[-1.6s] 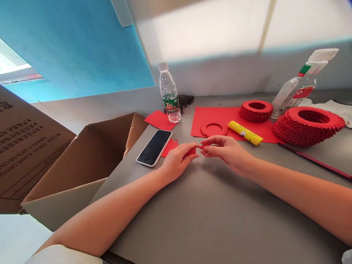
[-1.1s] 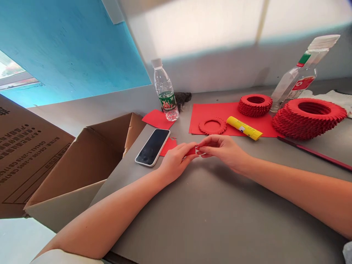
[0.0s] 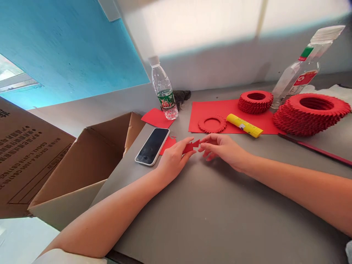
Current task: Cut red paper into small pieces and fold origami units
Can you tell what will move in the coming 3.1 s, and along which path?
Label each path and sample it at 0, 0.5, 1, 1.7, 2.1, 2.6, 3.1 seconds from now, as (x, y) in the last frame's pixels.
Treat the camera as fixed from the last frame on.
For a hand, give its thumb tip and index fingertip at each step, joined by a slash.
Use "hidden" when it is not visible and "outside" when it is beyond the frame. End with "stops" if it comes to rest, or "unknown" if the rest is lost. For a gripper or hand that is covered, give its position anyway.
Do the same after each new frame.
small folded red paper unit: (190, 147) (196, 150) (197, 154) (196, 152) (196, 156) (195, 148) (195, 148)
left hand: (195, 152)/(194, 139) (196, 156)/(198, 147) (198, 158)/(199, 152) (195, 156)/(199, 146) (199, 160)/(202, 139) (194, 153)/(197, 142) (196, 153)/(198, 145)
right hand: (201, 144)/(200, 145) (201, 147)/(202, 151) (201, 154)/(201, 158) (199, 151)/(199, 156) (198, 155)/(199, 159) (201, 145)/(200, 150) (199, 146)/(200, 151)

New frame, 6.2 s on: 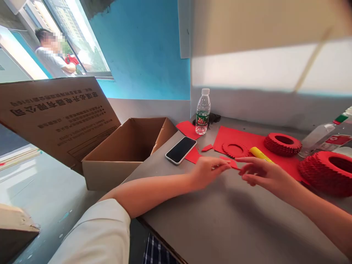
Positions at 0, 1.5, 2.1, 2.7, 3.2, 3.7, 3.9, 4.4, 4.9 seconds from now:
small flat red paper piece: (230, 163) (233, 166) (190, 154) stops
yellow glue stick: (261, 155) (261, 155) (261, 155) (261, 155) (268, 156) (275, 157) (270, 152) (269, 144) (257, 139)
thin red origami ring: (235, 150) (235, 150) (235, 150) (235, 150) (235, 150) (237, 149) (232, 141) (238, 146) (251, 157)
left hand: (228, 166)/(230, 166) (197, 155)/(198, 149) (186, 156)/(183, 140) (182, 157)/(182, 144) (206, 166)/(208, 153) (238, 155)/(238, 151) (232, 151)/(236, 147) (237, 153)/(242, 151) (249, 164)/(254, 163)

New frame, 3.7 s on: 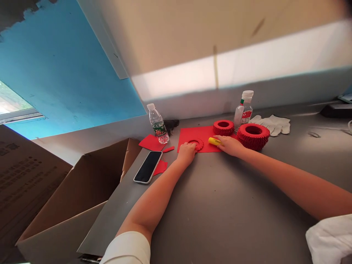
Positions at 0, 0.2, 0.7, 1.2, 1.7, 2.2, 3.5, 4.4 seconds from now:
yellow glue stick: (216, 142) (212, 140) (211, 133) (202, 133) (247, 111) (255, 123) (253, 127) (253, 127)
thin red origami ring: (194, 145) (189, 140) (194, 143) (204, 149) (204, 148) (204, 148) (178, 139) (175, 136)
left hand: (196, 150)/(196, 147) (191, 149)/(193, 144) (195, 149)/(198, 145) (204, 155)/(208, 152) (203, 154)/(206, 152) (204, 154)/(207, 152) (182, 144)/(183, 139) (176, 139)/(175, 136)
right hand: (217, 145)/(214, 137) (214, 141)/(210, 134) (211, 137)/(209, 128) (204, 137)/(202, 126) (243, 114)/(251, 94) (250, 129)/(261, 116) (203, 153)/(201, 145) (204, 152)/(202, 147)

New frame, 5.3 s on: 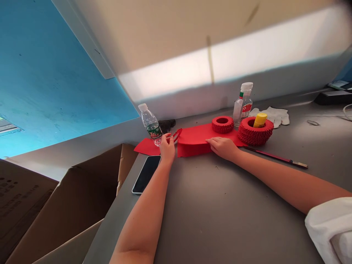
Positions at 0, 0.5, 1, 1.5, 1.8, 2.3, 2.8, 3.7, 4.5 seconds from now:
yellow glue stick: (260, 121) (260, 121) (260, 121) (260, 121) (260, 121) (260, 121) (260, 121) (260, 121) (272, 105)
thin red origami ring: (175, 136) (172, 132) (176, 132) (184, 146) hidden hidden hidden (182, 148) (182, 148)
large red paper sheet: (206, 136) (205, 131) (208, 125) (206, 132) (206, 139) (206, 137) (206, 137) (202, 132) (179, 111)
large red origami ring stack: (255, 131) (255, 131) (255, 131) (255, 131) (258, 130) (263, 128) (271, 124) stops
left hand: (171, 137)/(171, 135) (166, 132)/(167, 129) (177, 137)/(176, 129) (181, 132)/(187, 136) (192, 140)/(190, 139) (190, 141)/(188, 137) (187, 142)/(187, 136) (182, 131)/(185, 126) (159, 120)/(159, 113)
right hand: (212, 145)/(206, 142) (213, 137)/(215, 139) (218, 131)/(216, 133) (211, 144)/(209, 144) (221, 135)/(219, 136) (230, 130)/(228, 130) (235, 127)/(235, 125) (221, 130)/(222, 124) (264, 106)/(275, 100)

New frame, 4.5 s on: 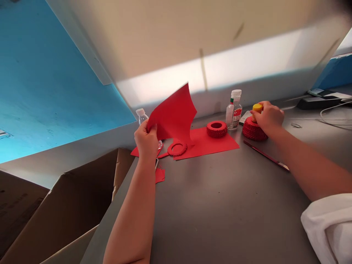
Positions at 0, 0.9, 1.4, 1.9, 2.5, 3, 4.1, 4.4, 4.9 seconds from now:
yellow glue stick: (257, 110) (234, 126) stops
large red paper sheet: (175, 116) (183, 123) (214, 170) (201, 171) (211, 175) (214, 173) (209, 166) (212, 169) (215, 170)
red-handled brush: (266, 156) (266, 156) (270, 155) (249, 150) (259, 152) stops
left hand: (155, 124)/(156, 118) (156, 131)/(154, 126) (179, 177)/(176, 170) (164, 173)/(168, 166) (214, 190)/(205, 171) (208, 173)/(204, 165) (204, 176)/(193, 161) (210, 180)/(197, 164) (210, 181)/(196, 166)
right hand: (252, 111)/(261, 105) (235, 125)/(240, 117) (272, 157)/(276, 160) (253, 159)/(247, 154) (225, 174)/(223, 176) (232, 165)/(231, 155) (235, 165)/(230, 165) (234, 158)/(230, 156) (236, 159)/(229, 156)

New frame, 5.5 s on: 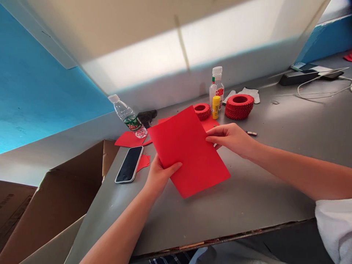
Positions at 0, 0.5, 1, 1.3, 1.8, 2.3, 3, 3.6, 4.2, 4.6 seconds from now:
large red paper sheet: (189, 151) (194, 158) (198, 163) stops
left hand: (183, 161)/(174, 149) (185, 160)/(174, 147) (188, 164)/(195, 161) (188, 166)/(194, 162) (188, 167)/(193, 161) (189, 168)/(192, 161) (192, 171)/(192, 162) (194, 174)/(192, 163) (194, 176)/(195, 159) unknown
right hand: (207, 139)/(201, 137) (206, 145)/(205, 138) (206, 149)/(207, 144) (205, 150)/(207, 145) (206, 150)/(208, 147) (205, 150)/(208, 146) (206, 150)/(208, 147) (199, 158)/(192, 148) (201, 162)/(192, 148) (204, 142)/(205, 146)

